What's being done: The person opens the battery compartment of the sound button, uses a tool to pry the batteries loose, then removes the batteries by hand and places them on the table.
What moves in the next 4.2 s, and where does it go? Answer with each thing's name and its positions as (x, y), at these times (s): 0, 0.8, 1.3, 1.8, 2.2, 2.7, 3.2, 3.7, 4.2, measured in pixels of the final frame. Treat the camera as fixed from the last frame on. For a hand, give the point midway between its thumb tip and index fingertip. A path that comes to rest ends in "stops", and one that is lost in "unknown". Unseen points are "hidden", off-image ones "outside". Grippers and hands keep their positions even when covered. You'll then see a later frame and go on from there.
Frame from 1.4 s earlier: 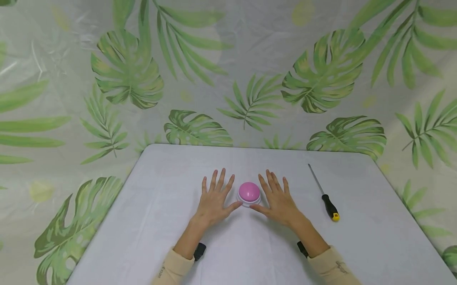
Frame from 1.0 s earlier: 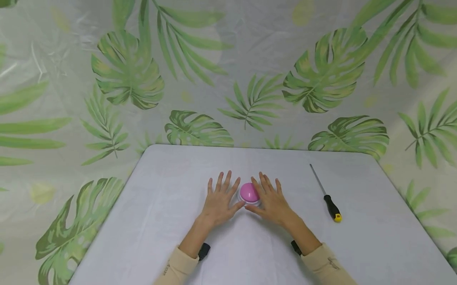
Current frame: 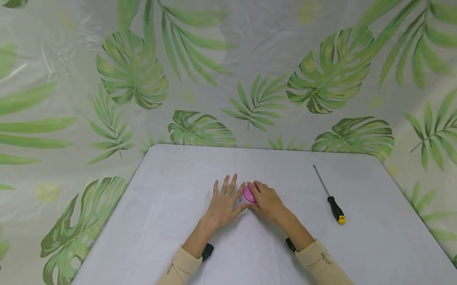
left hand: (250, 193) (254, 190) (256, 188) (258, 192) (258, 197) (255, 195) (251, 194) stops
right hand: (250, 193) (257, 187) (258, 186) (261, 185) (262, 188) (263, 182) (262, 186) (258, 195) (256, 198)

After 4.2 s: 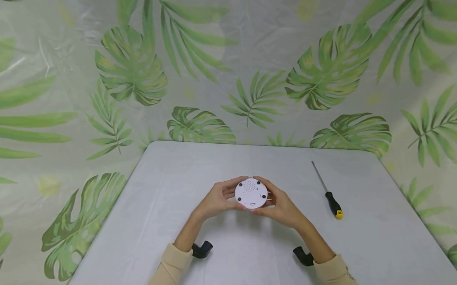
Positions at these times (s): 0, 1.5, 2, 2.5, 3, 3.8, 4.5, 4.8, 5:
pink and white sound button: (251, 192) (247, 192) (244, 192) stops
white battery cover: (252, 199) (248, 199) (245, 201) (243, 198) (244, 196) (285, 179) (298, 167) stops
right hand: (255, 194) (254, 192) (251, 193) (251, 196) (250, 199) (285, 179) (305, 169) stops

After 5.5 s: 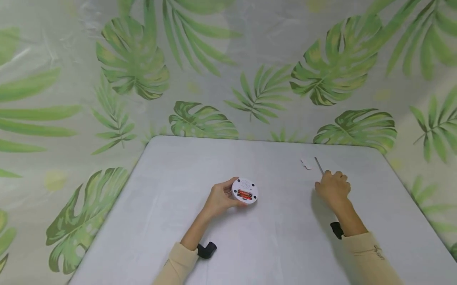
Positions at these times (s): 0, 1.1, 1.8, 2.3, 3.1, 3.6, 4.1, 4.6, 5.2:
black and yellow screwdriver: (321, 169) (311, 185) (295, 190) (301, 198) (304, 198) (302, 199) (298, 195) (292, 189) (300, 198)
right hand: (324, 183) (320, 187) (302, 190) (308, 200) (311, 200) (310, 199) (306, 194) (299, 188) (306, 199)

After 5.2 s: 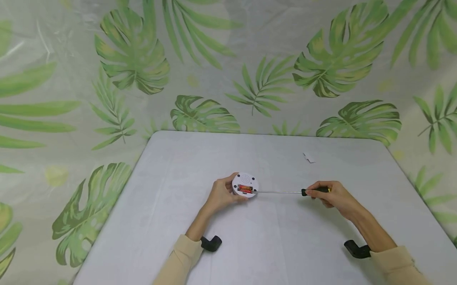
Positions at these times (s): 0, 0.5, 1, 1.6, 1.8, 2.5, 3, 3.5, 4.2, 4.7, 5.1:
black and yellow screwdriver: (303, 192) (302, 199) (312, 196) (348, 176) (341, 180) (333, 189) stops
right hand: (309, 193) (309, 200) (319, 197) (352, 180) (346, 185) (339, 194) (309, 178) (252, 187) (258, 189) stops

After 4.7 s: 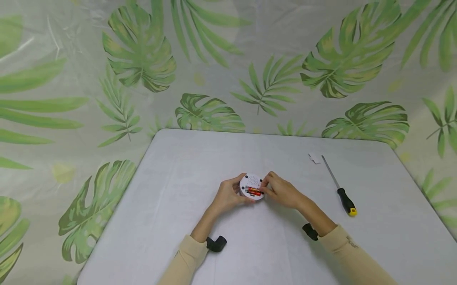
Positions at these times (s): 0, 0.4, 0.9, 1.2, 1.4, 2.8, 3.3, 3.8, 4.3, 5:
red battery: (254, 189) (254, 189) (258, 188) (288, 176) (314, 167) hidden (363, 163) stops
red battery: (253, 192) (252, 192) (253, 192) (253, 192) (253, 192) (252, 191) (252, 192) (256, 191) (300, 170) (373, 166)
right hand: (264, 189) (262, 190) (267, 190) (296, 179) (319, 171) (331, 149) (259, 190) (263, 191) (308, 171) (378, 170)

